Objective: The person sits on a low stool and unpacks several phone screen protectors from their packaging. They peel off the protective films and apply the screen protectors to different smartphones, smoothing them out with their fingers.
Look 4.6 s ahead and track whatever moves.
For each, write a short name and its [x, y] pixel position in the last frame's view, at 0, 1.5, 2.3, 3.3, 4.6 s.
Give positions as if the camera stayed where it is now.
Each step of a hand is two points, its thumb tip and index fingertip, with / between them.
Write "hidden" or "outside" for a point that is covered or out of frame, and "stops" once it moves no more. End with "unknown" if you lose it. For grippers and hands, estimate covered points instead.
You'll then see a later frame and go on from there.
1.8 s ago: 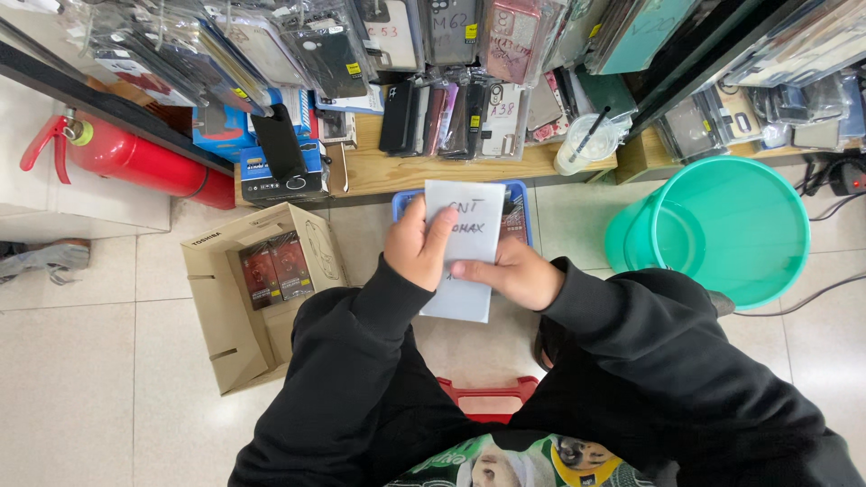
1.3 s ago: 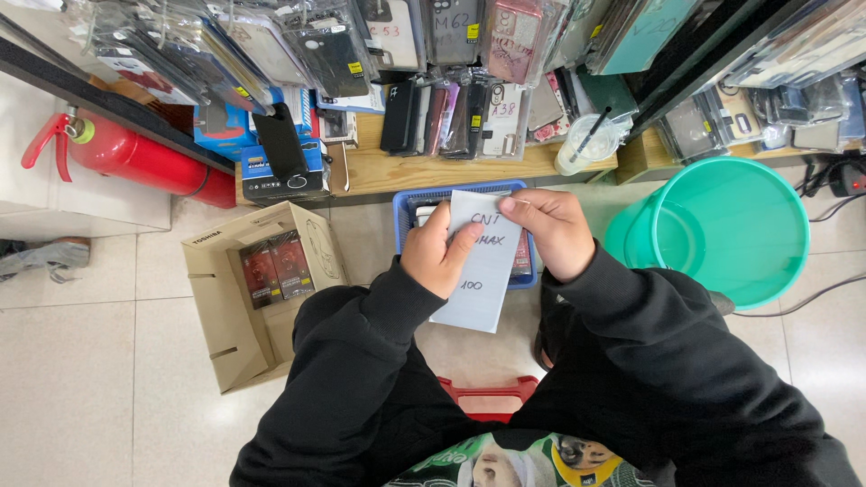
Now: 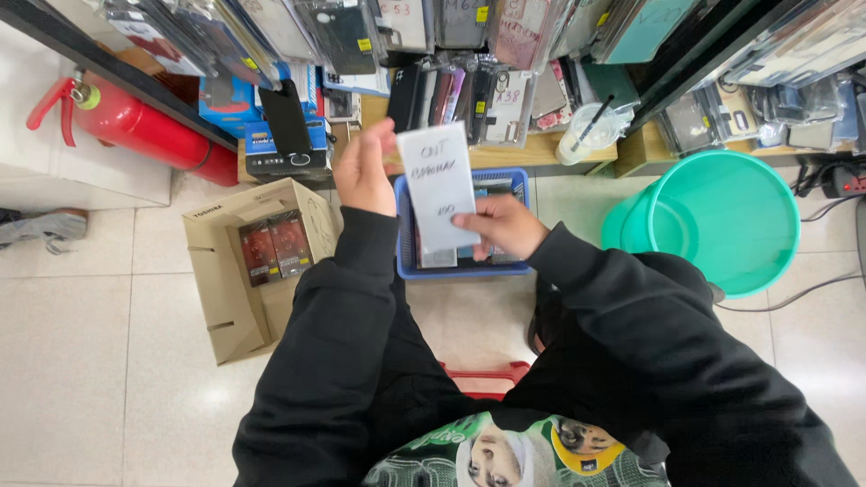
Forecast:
white packet with handwritten label: [440, 189] [438, 231] stops
blue protector sleeve: [467, 246] [467, 246] [467, 246] [479, 218] [487, 226]
left hand: [376, 132]/[391, 125] [383, 145]/[387, 143] [369, 140]/[391, 149] [398, 151]/[405, 157] [399, 157]/[404, 159]
right hand: [456, 219]/[452, 227] [451, 253]/[463, 250] [465, 247]/[491, 236] [476, 255]/[504, 252] [485, 261]/[509, 255]

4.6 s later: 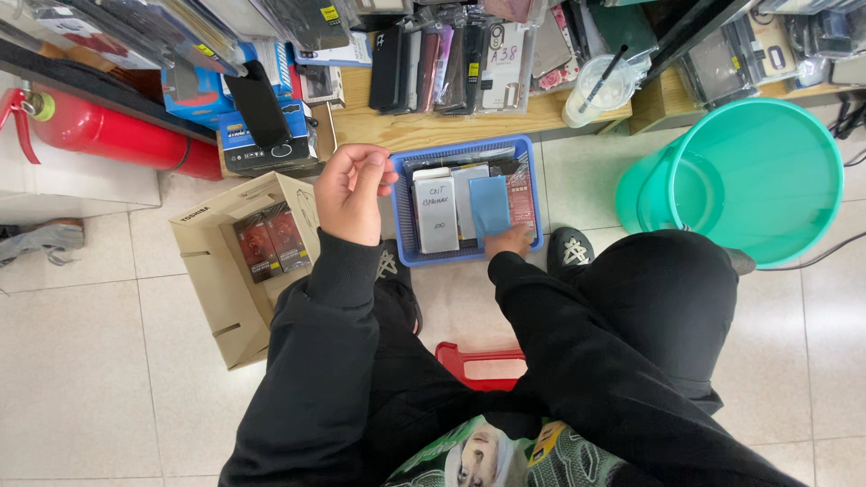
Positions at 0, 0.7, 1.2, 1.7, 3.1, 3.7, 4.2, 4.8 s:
blue protector sleeve: [490, 208] [485, 183] [435, 172] [442, 212] [423, 232] [518, 338] [492, 346] [425, 281]
black screen protector with pale backing: hidden hidden hidden [439, 129] [391, 121] [604, 163] [502, 251] [464, 263]
left hand: [378, 153]/[384, 154] [384, 172]/[388, 169] [376, 158]/[424, 117] [368, 177]/[507, 187] [357, 187]/[458, 181] [508, 284]/[571, 345] [464, 221]/[540, 235] [414, 218]/[472, 194]
right hand: [491, 240]/[516, 232] [484, 202]/[489, 203] [469, 230]/[462, 224] [446, 266]/[452, 269] [510, 189]/[487, 183] [717, 58]/[617, 36] [545, 161]/[481, 149] [514, 225]/[483, 129]

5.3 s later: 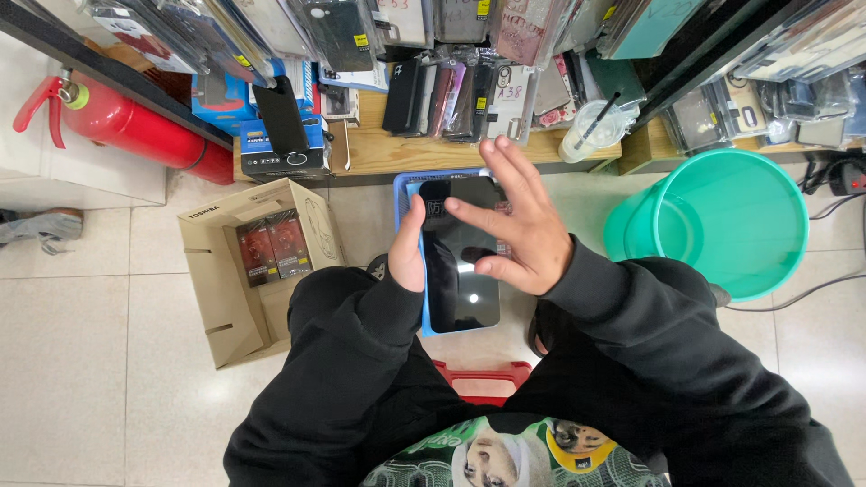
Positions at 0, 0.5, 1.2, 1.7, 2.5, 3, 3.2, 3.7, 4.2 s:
blue protector sleeve: [424, 271] [381, 256] [396, 266] [423, 323] [414, 304] [424, 323] [424, 304] [419, 315] [439, 338]
black screen protector with pale backing: [460, 254] [405, 215] [427, 231] [465, 268] [447, 247] [468, 274] [462, 264] [437, 235] [472, 277]
left hand: [407, 185]/[468, 183] [341, 162]/[429, 159] [362, 168]/[452, 169] [422, 217]/[495, 213] [398, 193]/[482, 193] [433, 223]/[501, 230] [423, 211]/[486, 201] [382, 182]/[461, 178] [403, 199]/[468, 186]
right hand: [478, 275]/[446, 205] [440, 357]/[400, 302] [451, 331]/[411, 280] [499, 249]/[471, 182] [453, 310]/[416, 261] [496, 265]/[463, 195] [500, 279]/[468, 200] [449, 331]/[408, 280] [480, 274]/[449, 210]

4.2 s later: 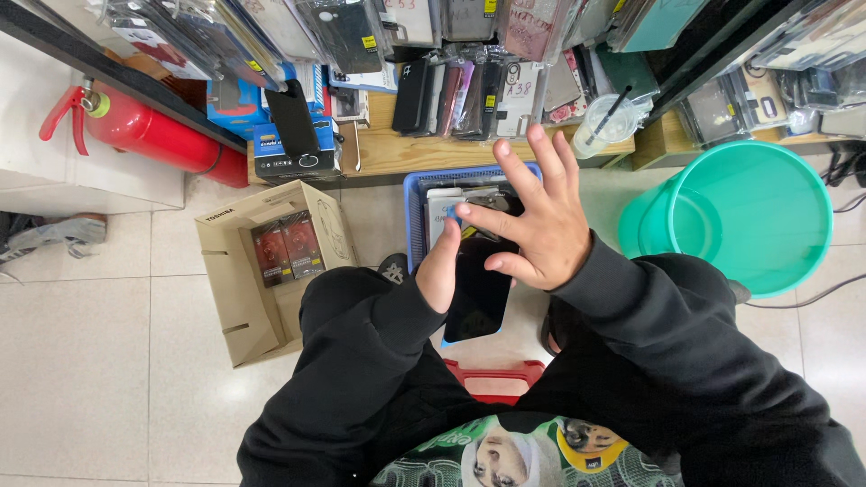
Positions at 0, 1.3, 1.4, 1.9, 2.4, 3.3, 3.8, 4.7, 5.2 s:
blue protector sleeve: [447, 338] [501, 277] [481, 250] [425, 221] [395, 242] [419, 261] [414, 264] [515, 193] [499, 193]
black screen protector with pale backing: [479, 277] [456, 241] [436, 227] [375, 204] [404, 199] [389, 205] [414, 213] [497, 186] [516, 234]
left hand: [410, 201]/[474, 186] [407, 204]/[457, 181] [384, 184]/[441, 170] [316, 173]/[368, 142] [319, 172]/[382, 137] [319, 183]/[348, 143] [343, 184]/[381, 152] [550, 238]/[528, 139] [535, 214]/[503, 128]
right hand: [486, 274]/[455, 211] [497, 254]/[474, 172] [492, 270]/[461, 195] [482, 296]/[436, 237] [469, 326]/[426, 273] [492, 305]/[459, 236] [488, 355]/[449, 291] [592, 174]/[540, 130] [518, 191]/[509, 134]

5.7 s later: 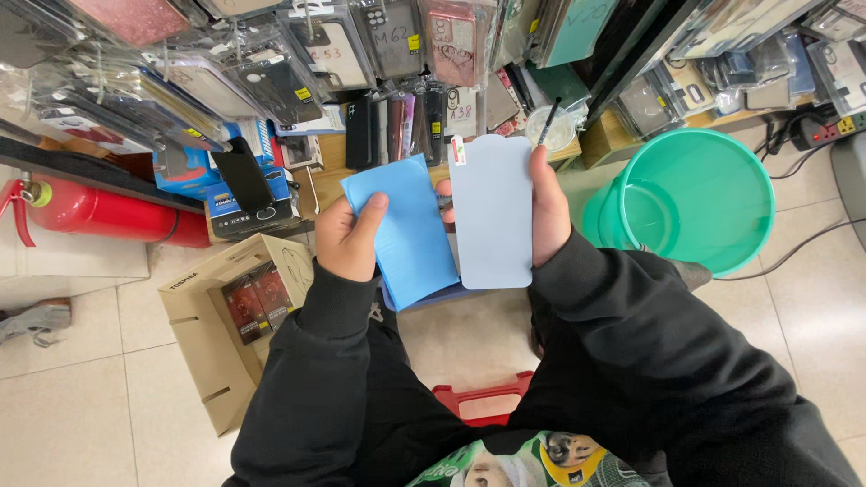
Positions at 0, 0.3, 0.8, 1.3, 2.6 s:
blue protector sleeve: [403, 231] [403, 232] [412, 238] [414, 236] [413, 206]
black screen protector with pale backing: [492, 212] [499, 213] [499, 211] [504, 222] [513, 156]
left hand: [383, 189]/[372, 230] [397, 189]/[383, 228] [413, 203]/[386, 233] [415, 204]/[391, 232] [399, 204]/[402, 207]
right hand: [541, 151]/[459, 158] [563, 160]/[467, 154] [558, 166]/[472, 137] [555, 160]/[469, 143] [578, 127]/[606, 79]

